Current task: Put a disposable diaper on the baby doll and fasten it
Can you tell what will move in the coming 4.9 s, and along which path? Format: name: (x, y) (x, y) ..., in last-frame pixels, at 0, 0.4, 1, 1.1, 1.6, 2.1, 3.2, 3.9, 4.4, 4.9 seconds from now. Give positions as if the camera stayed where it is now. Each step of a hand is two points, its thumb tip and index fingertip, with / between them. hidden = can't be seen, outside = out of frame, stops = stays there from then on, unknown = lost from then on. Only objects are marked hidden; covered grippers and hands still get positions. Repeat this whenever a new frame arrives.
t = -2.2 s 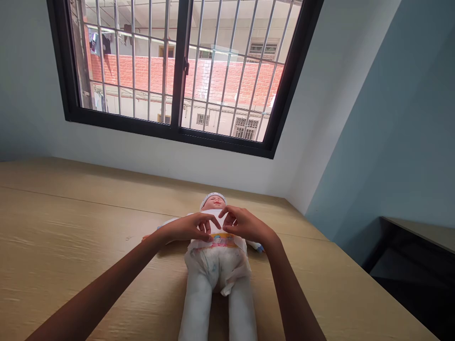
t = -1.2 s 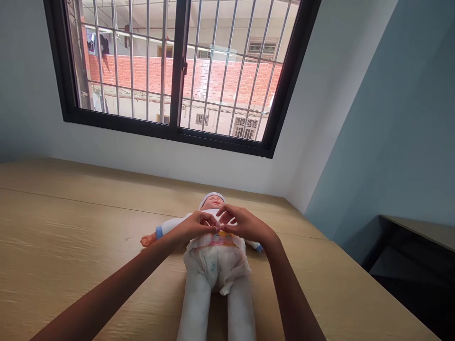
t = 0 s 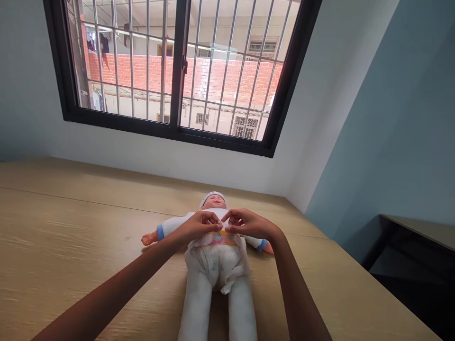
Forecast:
left hand: (224, 227)/(220, 232) (224, 227)/(219, 232) (226, 229)/(220, 233) (226, 229)/(220, 234) (226, 229)/(220, 234) (225, 228)/(219, 232) (217, 230)/(210, 231) (226, 240)/(223, 241) (227, 239)/(217, 243) (229, 237)/(218, 242)
right hand: (226, 232)/(222, 226) (228, 234)/(233, 234) (234, 238)/(238, 238) (236, 236)/(239, 237) (234, 228)/(235, 228) (240, 238)/(243, 236) (238, 227)/(238, 228) (232, 242)/(229, 237) (229, 244)/(234, 242) (228, 240)/(237, 245)

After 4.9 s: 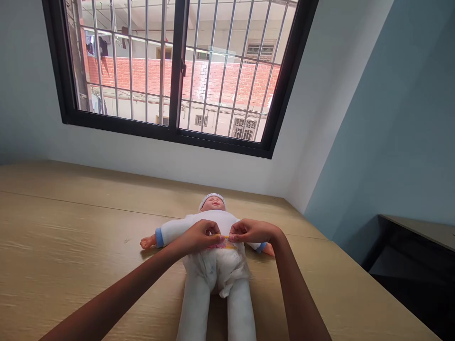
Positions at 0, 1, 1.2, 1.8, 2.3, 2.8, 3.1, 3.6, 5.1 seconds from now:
left hand: (228, 239)/(217, 244) (219, 232)/(216, 235) (222, 238)/(218, 241) (223, 241)/(214, 241) (224, 236)/(211, 241) (215, 235)/(209, 237) (212, 245)/(207, 241) (230, 246)/(241, 250) (233, 262)/(242, 260)
right hand: (227, 242)/(236, 247) (236, 228)/(237, 226) (237, 228)/(239, 226) (238, 227)/(239, 225) (238, 226)/(239, 224) (244, 236)/(243, 234) (232, 248)/(240, 245) (240, 246)/(238, 234) (228, 238)/(228, 233)

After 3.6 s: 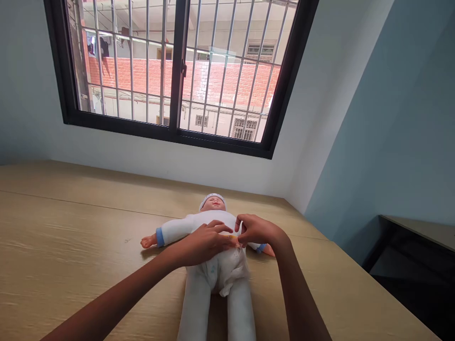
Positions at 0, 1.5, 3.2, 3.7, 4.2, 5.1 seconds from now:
left hand: (229, 246)/(240, 250) (233, 261)/(242, 259) unknown
right hand: (240, 246)/(238, 234) (228, 238)/(228, 233) (228, 231)/(230, 234) (234, 239)/(227, 235) (235, 237)/(227, 234) (233, 245)/(228, 246)

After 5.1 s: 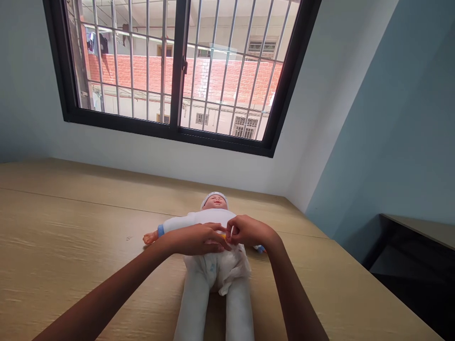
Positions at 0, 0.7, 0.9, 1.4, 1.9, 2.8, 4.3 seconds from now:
left hand: (223, 252)/(233, 255) (224, 255)/(234, 257) (224, 252)/(234, 256) (209, 243)/(209, 240) (206, 241)/(207, 242) (205, 242)/(206, 241) (210, 247)/(206, 239)
right hand: (235, 243)/(230, 244) (238, 245)/(230, 245) (236, 243)/(228, 243) (231, 242)/(225, 234) (227, 241)/(224, 233) (216, 244)/(213, 244) unknown

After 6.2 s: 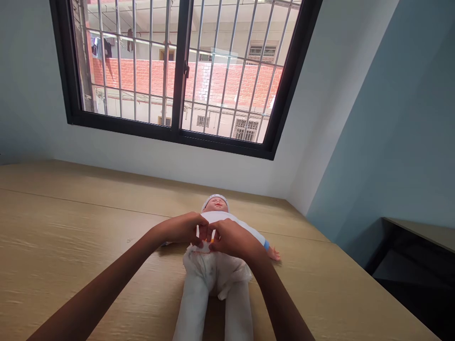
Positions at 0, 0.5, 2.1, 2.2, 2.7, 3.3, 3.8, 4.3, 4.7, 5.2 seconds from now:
left hand: (202, 246)/(205, 245) (201, 258)/(206, 245) (203, 244)/(202, 243) stops
right hand: (215, 248)/(207, 246) (210, 251)/(206, 247) (211, 243)/(216, 245) (211, 243)/(215, 246) (210, 244)/(222, 246) (210, 243)/(218, 247) (210, 244)/(218, 248) (216, 244)/(226, 246) (215, 246)/(222, 249) (217, 243)/(210, 247)

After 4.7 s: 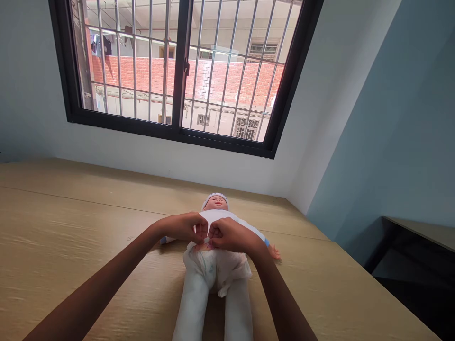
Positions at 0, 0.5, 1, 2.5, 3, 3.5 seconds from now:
left hand: (199, 243)/(201, 243) (201, 241)/(201, 240) (203, 242)/(201, 239) (219, 268)/(219, 281) (201, 267)/(198, 280) (206, 269)/(206, 273)
right hand: (215, 244)/(222, 248) (218, 241)/(210, 245) (218, 233)/(215, 232) (232, 281)/(228, 280) (248, 291)/(241, 287) (241, 270)/(239, 266)

